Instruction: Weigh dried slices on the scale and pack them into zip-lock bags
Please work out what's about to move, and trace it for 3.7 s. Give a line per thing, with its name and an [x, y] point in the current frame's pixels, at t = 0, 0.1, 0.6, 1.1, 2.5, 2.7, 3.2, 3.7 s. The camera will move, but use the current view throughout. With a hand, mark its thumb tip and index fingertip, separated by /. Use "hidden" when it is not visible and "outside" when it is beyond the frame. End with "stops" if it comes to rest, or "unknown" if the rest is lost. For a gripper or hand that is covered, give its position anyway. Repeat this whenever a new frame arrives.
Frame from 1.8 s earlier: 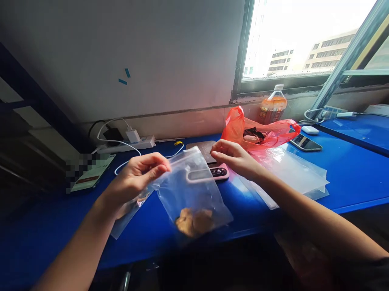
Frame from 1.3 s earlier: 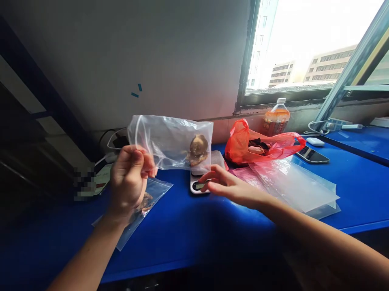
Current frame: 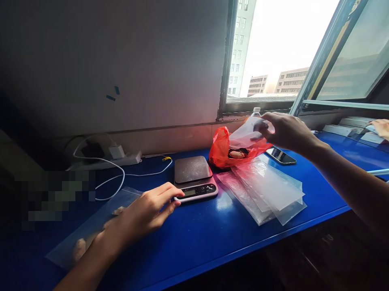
clear zip-lock bag: [250, 134] [247, 131] [252, 112] [200, 158] [206, 229] [204, 231] [225, 254] [226, 254]
left hand: [176, 202]/[184, 201] [176, 202]/[184, 201] [175, 204]/[183, 202] [160, 178]/[158, 159] [171, 196]/[162, 211] [168, 197]/[156, 211] [182, 212]/[178, 219] [186, 212]/[184, 222]
right hand: [260, 130]/[259, 127] [253, 127]/[253, 126] [274, 92]/[271, 93] [221, 163]/[222, 159] [213, 180]/[212, 173] [212, 181]/[208, 173] [195, 207]/[182, 200] [194, 208]/[183, 202]

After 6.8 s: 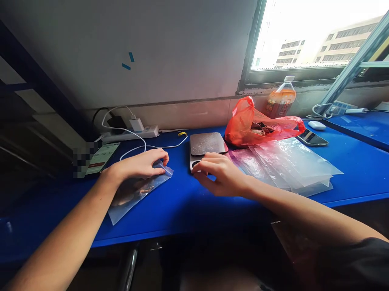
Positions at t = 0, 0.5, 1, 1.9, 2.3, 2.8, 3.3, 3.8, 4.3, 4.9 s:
clear zip-lock bag: [137, 192] [158, 188] [173, 194] [174, 186] [173, 186] [190, 218] [184, 166] [172, 126] [214, 130] [297, 115]
left hand: [165, 172]/[165, 167] [183, 170]/[183, 170] [195, 174]/[195, 177] [191, 168]/[192, 171] [188, 171]/[190, 171] [186, 176]/[185, 174] [163, 145]/[159, 146] [132, 131]/[130, 130] [166, 148]/[156, 148] [184, 164]/[189, 152]
right hand: [197, 175]/[196, 179] [194, 173]/[193, 158] [199, 180]/[195, 164] [197, 171]/[197, 169] [198, 173]/[201, 175] [203, 166]/[211, 169] [211, 143]/[213, 141] [190, 163]/[183, 166] [234, 143]/[230, 142] [321, 121]/[319, 110]

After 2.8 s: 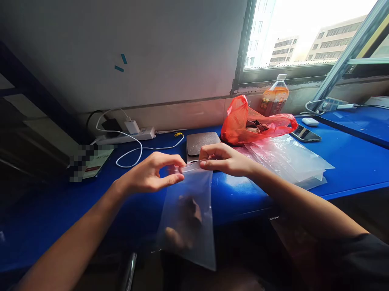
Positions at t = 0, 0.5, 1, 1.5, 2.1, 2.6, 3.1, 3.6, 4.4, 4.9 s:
clear zip-lock bag: [188, 217] [181, 165] [165, 123] [206, 125] [290, 111] [263, 99] [267, 85] [263, 63] [196, 197] [201, 192]
left hand: [182, 176]/[182, 174] [158, 146]/[155, 147] [125, 133]/[123, 132] [161, 149]/[151, 149] [180, 164]/[185, 152] [180, 168]/[190, 159] [181, 170]/[192, 168] [188, 169]/[194, 156] [182, 159]/[179, 170] [178, 160]/[176, 166]
right hand: [199, 165]/[208, 168] [207, 142]/[209, 140] [185, 162]/[179, 166] [228, 141]/[224, 140] [312, 117]/[310, 106] [263, 100]/[264, 93] [278, 63]/[282, 61] [330, 18]/[317, 21] [204, 146]/[209, 156] [206, 146]/[217, 156]

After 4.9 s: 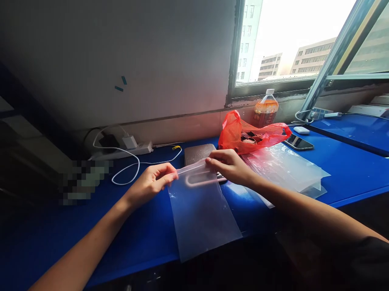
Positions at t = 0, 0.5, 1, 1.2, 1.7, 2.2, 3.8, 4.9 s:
clear zip-lock bag: [202, 210] [211, 202] [221, 233] [224, 232] [225, 234] [191, 220] [290, 165] hidden
stack of empty zip-lock bags: [284, 173] [284, 173] [284, 173] [284, 173] [284, 173] [284, 173] [297, 174] [333, 120]
left hand: [178, 176]/[176, 182] [180, 175]/[177, 180] [191, 185]/[188, 190] [193, 186]/[191, 191] [186, 193]/[185, 201] [157, 183]/[153, 195] [281, 168]/[259, 158] [298, 164]/[273, 107]
right hand: [206, 161]/[216, 170] [211, 156]/[212, 160] [199, 185]/[188, 179] [199, 186]/[187, 178] [196, 189]/[189, 185] [206, 168]/[203, 164] unknown

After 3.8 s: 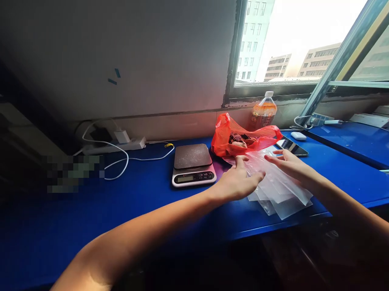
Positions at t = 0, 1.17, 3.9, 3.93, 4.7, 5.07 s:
stack of empty zip-lock bags: [280, 184] [314, 134] [273, 181] [274, 182] [264, 182] [269, 185]
left hand: [266, 177]/[248, 164] [279, 176]/[259, 114] [279, 165]/[277, 159] [272, 154]/[274, 153] [271, 186]/[267, 169] [264, 164]/[271, 158]

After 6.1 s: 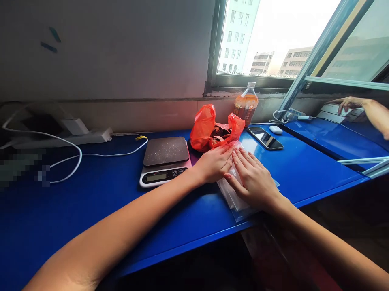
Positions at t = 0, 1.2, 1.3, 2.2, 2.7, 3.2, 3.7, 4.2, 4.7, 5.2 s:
dark dried slice: hidden hidden hidden [226, 123] [163, 169] [161, 170] [148, 154] [132, 146] stops
left hand: [234, 160]/[240, 150] [174, 202]/[188, 189] [174, 204]/[187, 192] [168, 190]/[181, 185] [145, 175]/[169, 154] [164, 169]/[168, 168] [153, 155]/[150, 155] [138, 147]/[132, 145] [141, 150]/[136, 147] [144, 152]/[138, 150]
right hand: [224, 175]/[231, 153] [205, 135]/[204, 136] [205, 135]/[204, 136] [226, 120]/[224, 115] [181, 162]/[159, 165] [172, 175]/[155, 173] [190, 156]/[183, 150] [188, 180]/[183, 177] [181, 190]/[173, 176] [181, 184]/[173, 179]

